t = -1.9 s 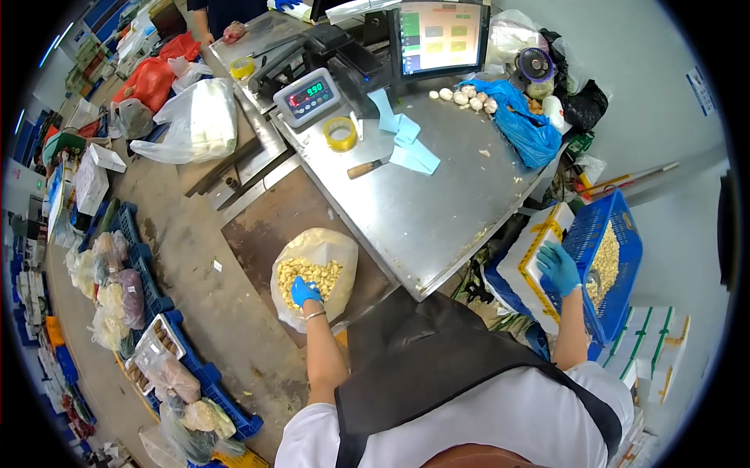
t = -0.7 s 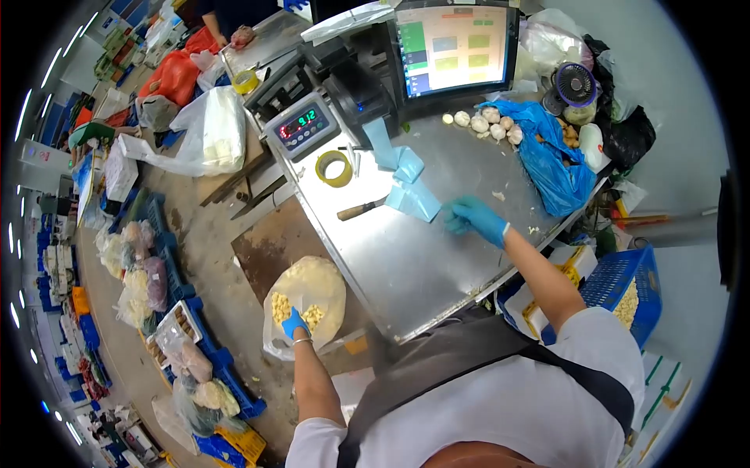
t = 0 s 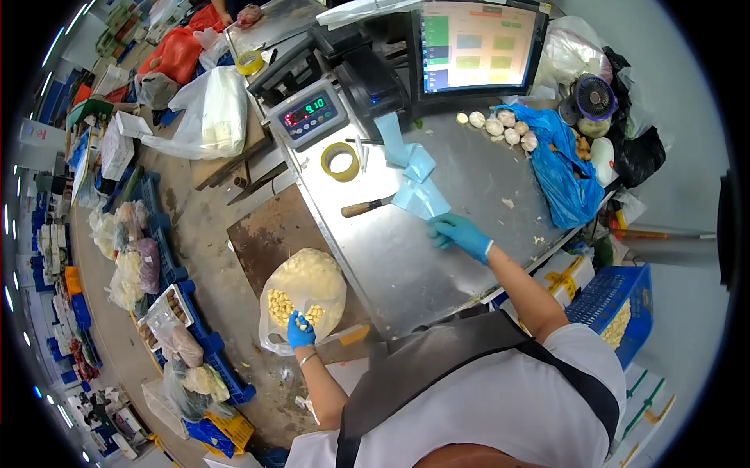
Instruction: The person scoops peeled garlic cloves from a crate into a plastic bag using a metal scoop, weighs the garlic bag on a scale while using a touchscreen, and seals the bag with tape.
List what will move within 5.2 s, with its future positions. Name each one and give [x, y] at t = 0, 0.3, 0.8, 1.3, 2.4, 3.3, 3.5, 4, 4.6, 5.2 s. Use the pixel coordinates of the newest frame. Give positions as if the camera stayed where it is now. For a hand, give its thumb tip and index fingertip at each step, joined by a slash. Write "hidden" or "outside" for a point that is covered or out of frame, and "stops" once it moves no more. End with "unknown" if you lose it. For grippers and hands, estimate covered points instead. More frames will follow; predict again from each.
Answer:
large clear plastic bag of peeled garlic: [304, 296] [304, 296] [304, 296] [304, 296] [304, 296] [304, 296] [304, 296] [304, 296] [304, 296] [290, 330]
left hand: [292, 312]/[295, 316] [288, 310]/[289, 312] [287, 313]/[289, 313] [288, 315]/[289, 316] [283, 321]/[288, 314] [408, 263]/[406, 256] [470, 252]/[463, 242] [623, 362]/[639, 352] [331, 339]/[312, 333] [239, 372]/[246, 376]
right hand: [438, 225]/[430, 225] [444, 190]/[437, 185] [459, 91]/[468, 91] [471, 66]/[480, 69] [473, 76]/[478, 79] [421, 244]/[396, 247] [449, 243]/[429, 238] [600, 335]/[598, 325] [469, 265]/[455, 255] [261, 317]/[269, 324]

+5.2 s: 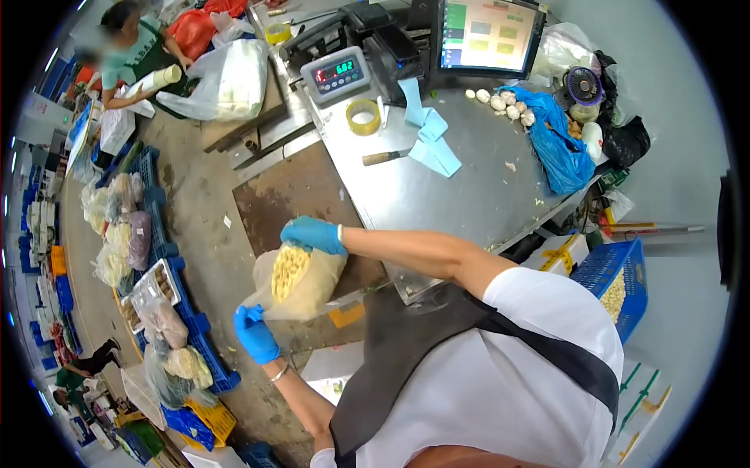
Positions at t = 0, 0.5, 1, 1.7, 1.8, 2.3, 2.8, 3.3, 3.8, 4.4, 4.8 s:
large clear plastic bag of peeled garlic: [300, 276] [352, 236] [427, 201] [425, 203] [420, 206] [445, 200] [441, 214] [446, 211] stops
left hand: [242, 311]/[250, 316] [330, 331]/[338, 296] [468, 202]/[479, 167] [430, 241]/[426, 234] [429, 251]/[422, 244] [482, 215]/[471, 225] [422, 206]/[434, 204] [469, 206]/[468, 191] [481, 234]/[467, 228] [417, 95]/[414, 97] [411, 93]/[411, 90]
right hand: [283, 235]/[290, 244] [478, 232]/[440, 231] [475, 205]/[461, 193] [466, 168]/[467, 167] [457, 173]/[461, 170] [490, 148]/[486, 127] [471, 163]/[469, 163] [473, 180]/[469, 177] [458, 169]/[458, 168] [455, 98]/[452, 97] [421, 80]/[418, 78]

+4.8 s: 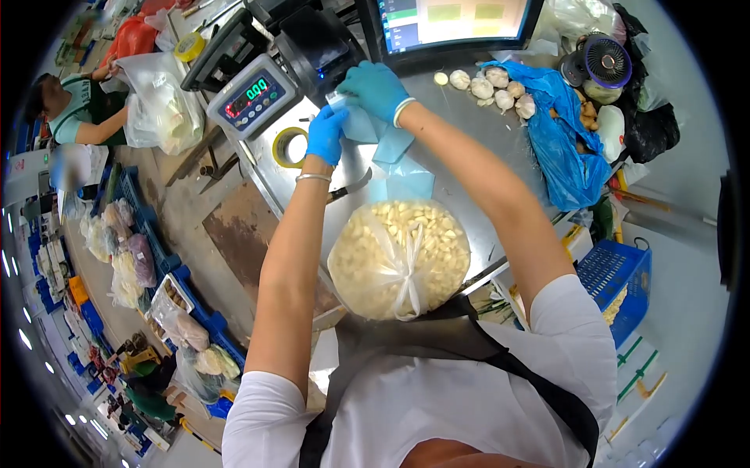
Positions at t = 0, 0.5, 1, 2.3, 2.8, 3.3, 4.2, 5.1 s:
large clear plastic bag of peeled garlic: [398, 260] [398, 260] [390, 270] [292, 385] [192, 382] [145, 358] [97, 309] [112, 338]

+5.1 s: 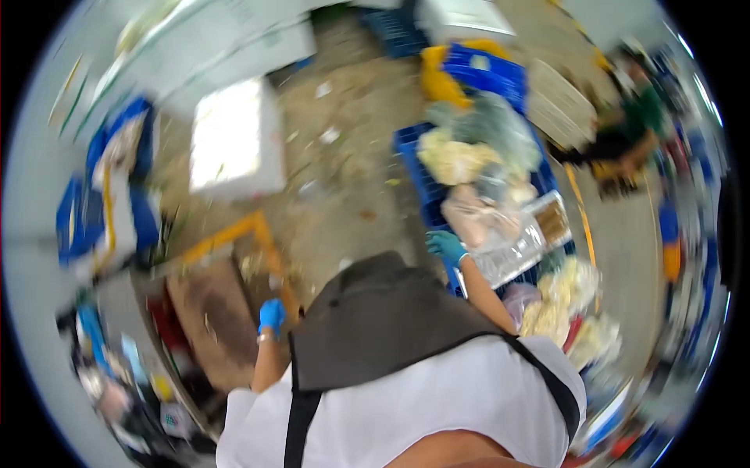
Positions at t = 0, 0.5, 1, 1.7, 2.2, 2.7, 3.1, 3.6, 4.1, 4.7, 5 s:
left hand: [279, 308]/[279, 312] [244, 308]/[249, 307] [180, 285]/[182, 283] [125, 291]/[129, 290] [127, 290]/[130, 290] [121, 296]/[126, 295] [130, 338]/[132, 337] [130, 342]/[131, 339] [129, 341]/[130, 338] [132, 335]/[137, 331] [127, 325]/[130, 325]
right hand: [433, 237]/[428, 235] [338, 183]/[337, 187] [188, 110]/[190, 113] [112, 227]/[116, 226] [90, 272]/[93, 270] [101, 301]/[101, 294] [98, 350]/[101, 351] [120, 393]/[120, 392] [107, 345]/[108, 340] [99, 275]/[102, 272] [136, 280]/[141, 277]

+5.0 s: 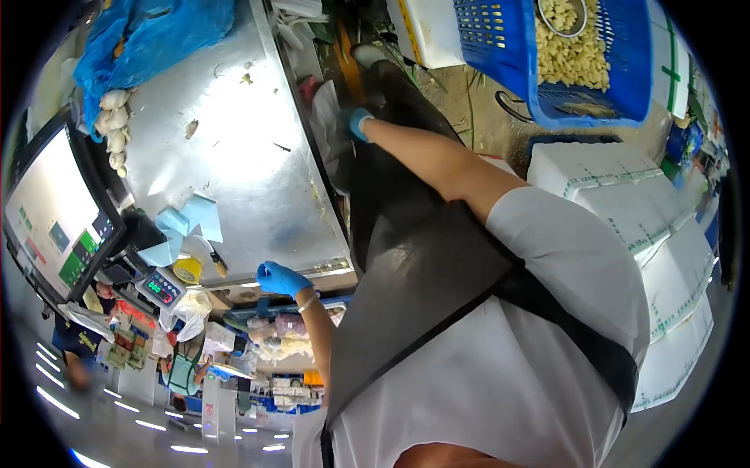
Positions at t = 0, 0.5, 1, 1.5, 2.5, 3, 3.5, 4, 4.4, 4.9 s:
smaller clear plastic bag: hidden hidden [376, 144] [391, 224] [526, 49] hidden outside outside outside hidden
round metal scoop bowl: [561, 11] [561, 11] [561, 11] [561, 11] [549, 7] [548, 1] outside [577, 3] [523, 21] outside
left hand: [267, 262]/[269, 262] [302, 228]/[292, 225] [369, 162]/[386, 155] [373, 238]/[363, 241] [526, 123]/[503, 93] unknown
right hand: [334, 116]/[338, 122] [318, 154]/[320, 149] [413, 146]/[420, 138] [432, 195]/[419, 181] [572, 8]/[577, 3] outside outside [613, 18]/outside [577, 38]/[567, 32] unknown

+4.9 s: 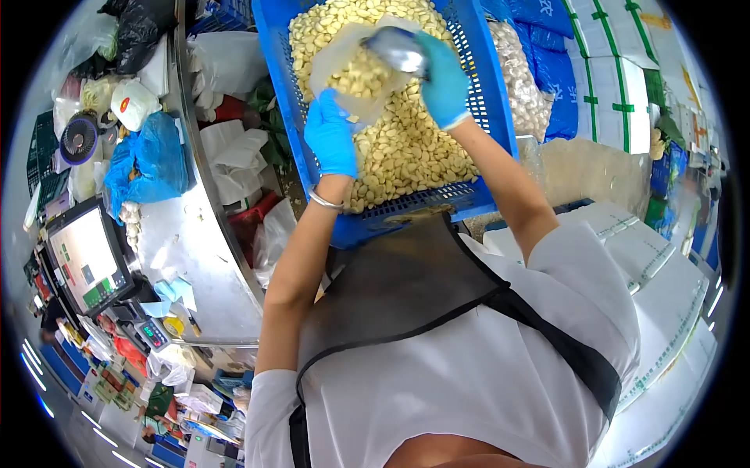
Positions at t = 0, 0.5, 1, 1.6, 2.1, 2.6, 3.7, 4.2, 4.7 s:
smaller clear plastic bag: [357, 73] [367, 73] [361, 74] [358, 80] [241, 311] [261, 433] [260, 383] [258, 380] [263, 370]
round metal scoop bowl: [396, 51] [382, 156] [378, 62] [433, 103] [433, 103] hidden hidden hidden hidden
left hand: [331, 98]/[340, 92] [327, 107]/[334, 100] [338, 99]/[348, 95] [323, 106]/[333, 104] [217, 366]/[235, 355] [272, 441]/[268, 435] [282, 386]/[288, 389] [280, 381]/[284, 379] [280, 382]/[284, 381]
right hand: [429, 65]/[422, 39] [401, 164]/[397, 163] [404, 67]/[403, 53] [400, 59]/[413, 42] [198, 150]/[206, 169] [236, 415]/[240, 411] [275, 384]/[276, 378] [278, 356]/[274, 357] [253, 371]/[239, 369]

